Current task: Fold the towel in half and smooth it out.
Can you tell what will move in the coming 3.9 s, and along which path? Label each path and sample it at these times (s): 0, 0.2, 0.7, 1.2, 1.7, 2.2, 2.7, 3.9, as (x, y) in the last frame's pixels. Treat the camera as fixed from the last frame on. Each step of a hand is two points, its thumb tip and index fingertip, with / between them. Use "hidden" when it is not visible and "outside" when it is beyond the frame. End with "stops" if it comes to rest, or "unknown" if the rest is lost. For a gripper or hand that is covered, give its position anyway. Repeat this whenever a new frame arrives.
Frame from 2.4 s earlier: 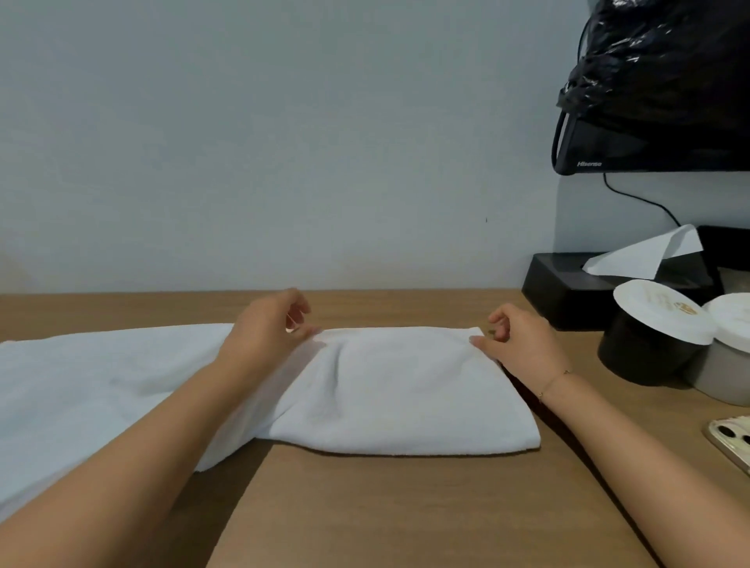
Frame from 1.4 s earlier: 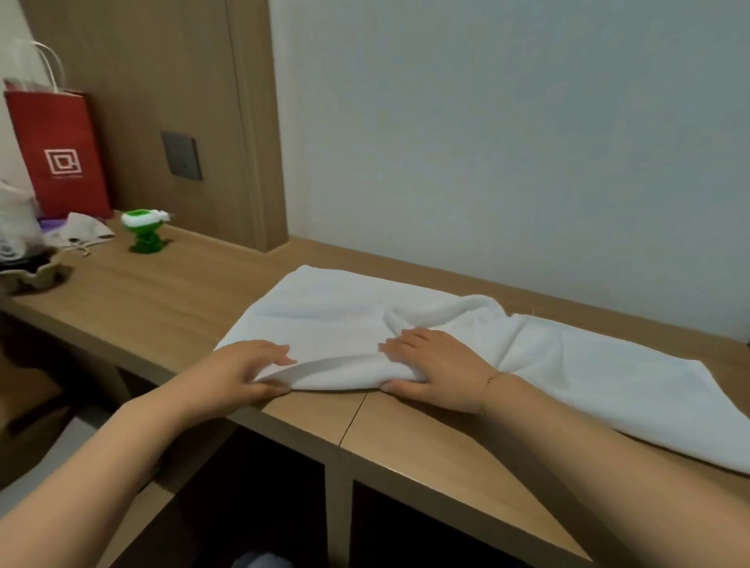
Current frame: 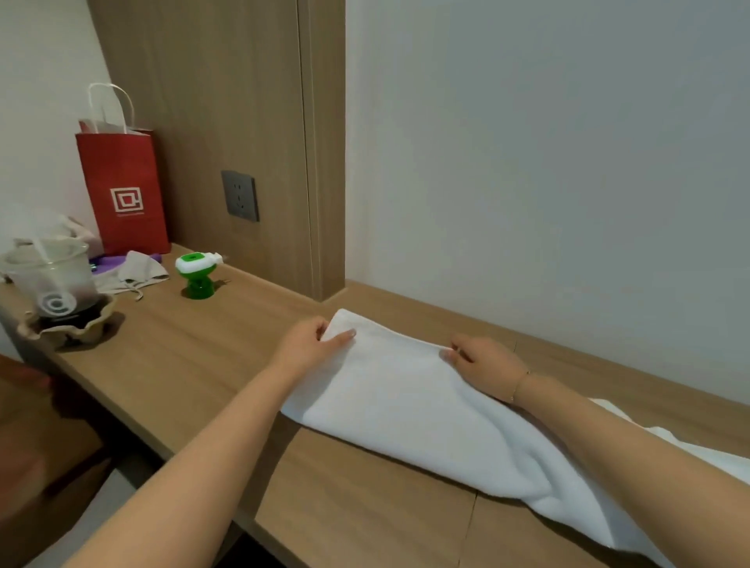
white towel: (551, 468) (540, 464) (532, 459) (565, 470) (584, 491) (593, 480) (547, 466) (569, 472)
left hand: (354, 329)/(329, 345) (337, 340)/(317, 365) (345, 349)/(325, 347) (337, 352)/(325, 345) (302, 361)/(288, 351) (404, 397)/(388, 368) (375, 389)/(362, 362) (495, 373)/(482, 382)
right hand: (443, 349)/(462, 363) (447, 356)/(466, 372) (442, 352)/(460, 370) (451, 371)/(495, 373) (500, 386)/(494, 380) (692, 492)/(688, 440) (720, 523)/(742, 468) (715, 449)/outside

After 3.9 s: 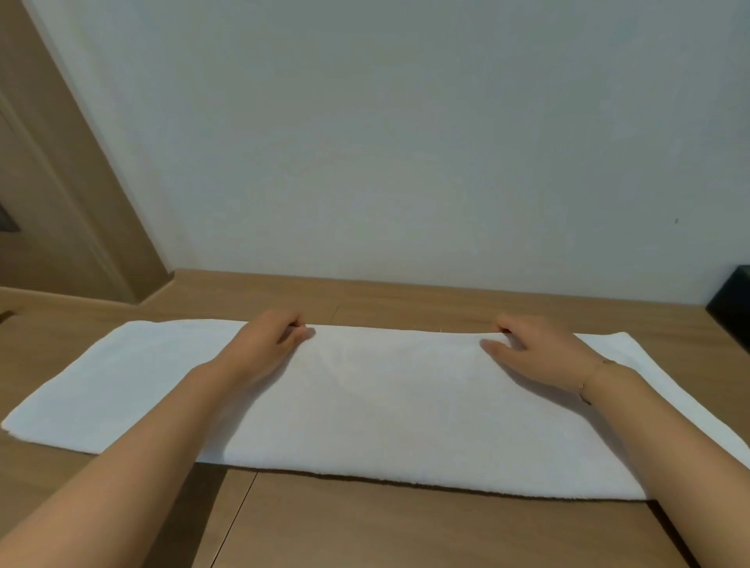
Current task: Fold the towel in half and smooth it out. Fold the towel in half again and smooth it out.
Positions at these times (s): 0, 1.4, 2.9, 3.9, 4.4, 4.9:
white towel: (375, 401) (371, 378) (310, 386) (338, 375) (330, 393) (292, 384)
left hand: (308, 328)/(295, 341) (322, 312)/(309, 318) (470, 335)/(459, 319) (517, 323)/(501, 329) (521, 339)/(513, 320) (411, 380)/(404, 339)
right hand: (484, 341)/(509, 350) (490, 318)/(509, 332) (614, 358)/(623, 348) (614, 332)/(616, 338) (595, 341)/(584, 321) (593, 364)/(611, 329)

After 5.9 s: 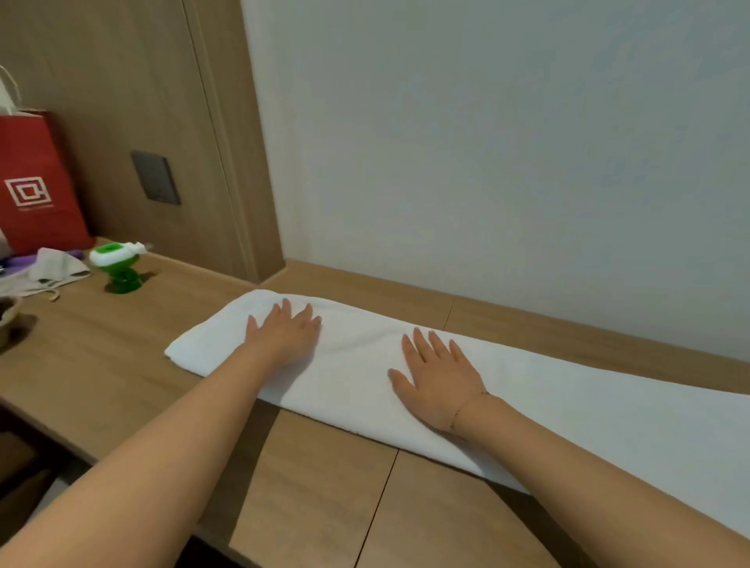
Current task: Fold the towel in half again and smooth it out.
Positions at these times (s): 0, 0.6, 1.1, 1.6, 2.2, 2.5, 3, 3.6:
white towel: (498, 404) (458, 393) (456, 385) (453, 400) (451, 394) (445, 390) (448, 387) (466, 391)
left hand: (315, 321)/(308, 302) (263, 298)/(238, 293) (249, 238)/(248, 246) (247, 271)/(238, 283) (255, 275)/(237, 279) (253, 280)/(246, 263) (319, 317)/(313, 296) (431, 352)/(416, 321)
right hand: (392, 369)/(407, 333) (337, 357)/(360, 317) (346, 339)/(369, 302) (388, 325)/(407, 330) (396, 315)/(425, 323) (406, 310)/(413, 306) (457, 354)/(469, 321) (576, 384)/(588, 351)

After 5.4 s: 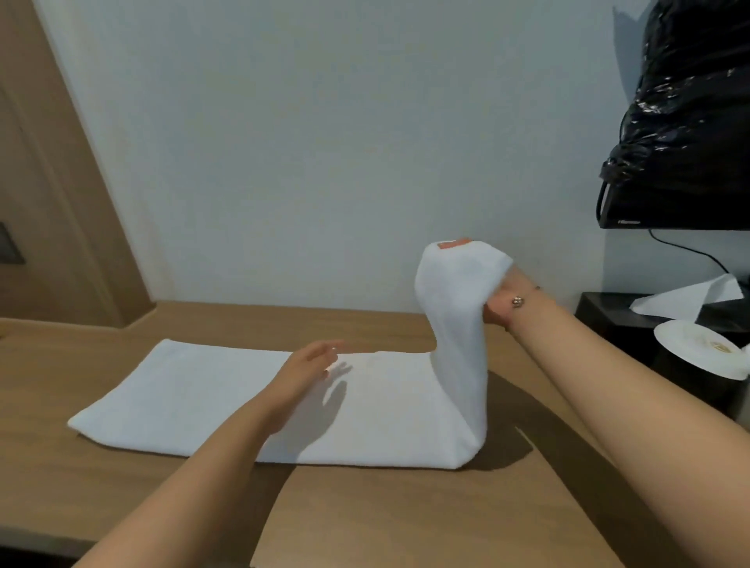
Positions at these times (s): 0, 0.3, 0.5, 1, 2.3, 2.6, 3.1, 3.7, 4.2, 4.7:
white towel: (393, 408) (326, 418) (291, 414) (299, 396) (226, 402) (234, 404) (231, 403) (234, 407) (245, 410) (240, 407)
left hand: (334, 349)/(347, 346) (259, 365)/(297, 377) (251, 357)/(292, 373) (277, 344)/(282, 346) (110, 381)/(102, 399) (105, 375)/(86, 406) (107, 395)/(80, 424) (110, 397)/(83, 395) (215, 386)/(205, 362) (178, 374)/(168, 360)
right hand: (446, 264)/(435, 259) (307, 329)/(306, 334) (301, 341)/(301, 354) (363, 345)/(350, 339) (265, 406)/(261, 361) (274, 403)/(266, 365) (334, 425)/(326, 409) (353, 434)/(349, 444) (275, 385)/(295, 348) (286, 384)/(315, 354)

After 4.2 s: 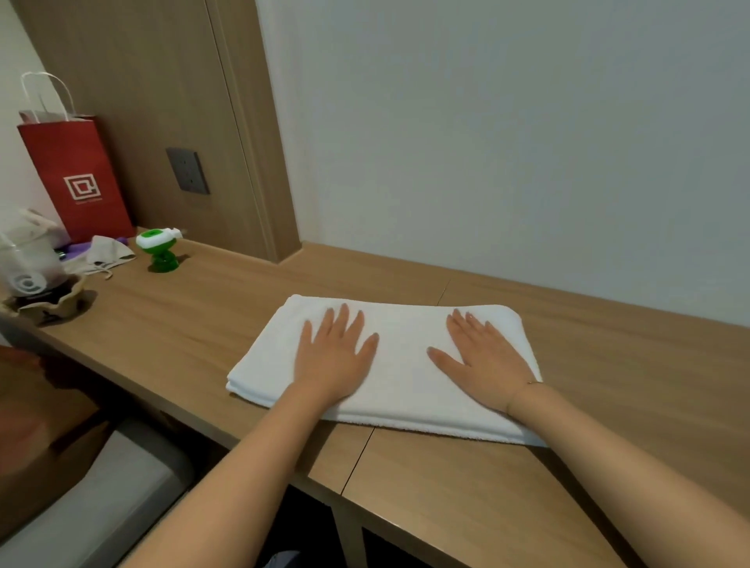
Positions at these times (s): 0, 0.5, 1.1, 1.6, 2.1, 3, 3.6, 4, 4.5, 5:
white towel: (396, 365) (391, 361) (400, 392) (386, 388) (389, 392) (374, 382) (372, 395) (397, 361) (402, 358) (405, 360)
left hand: (371, 336)/(359, 309) (336, 316)/(324, 300) (440, 412)/(448, 371) (400, 395)/(412, 367) (400, 395)/(410, 366) (418, 410)/(399, 366) (322, 404)/(321, 439) (391, 381)/(400, 364) (294, 368)/(273, 340) (290, 334)/(268, 350)
right hand: (433, 348)/(451, 312) (447, 350)/(474, 322) (537, 407)/(523, 397) (496, 433)/(485, 383) (494, 449)/(503, 468) (451, 436)/(435, 388) (403, 424)/(407, 381) (433, 360)/(433, 349) (433, 369)/(446, 329) (489, 342)/(488, 329)

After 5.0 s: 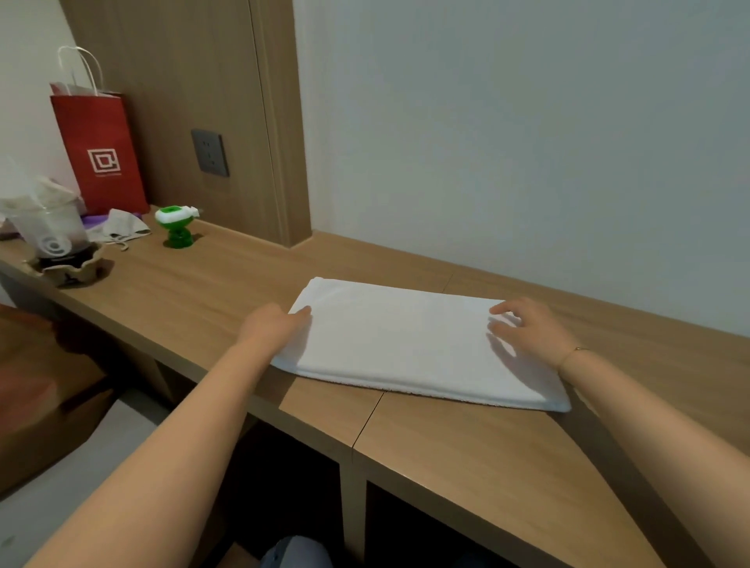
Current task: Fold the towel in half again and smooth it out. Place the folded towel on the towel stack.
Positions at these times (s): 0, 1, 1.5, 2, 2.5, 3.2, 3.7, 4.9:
white towel: (410, 340) (350, 180) outside hidden hidden hidden hidden hidden
left hand: (305, 308)/(282, 323) (309, 102)/(307, 119) outside unknown
right hand: (489, 327)/(488, 317) (365, 147)/(367, 174) outside unknown

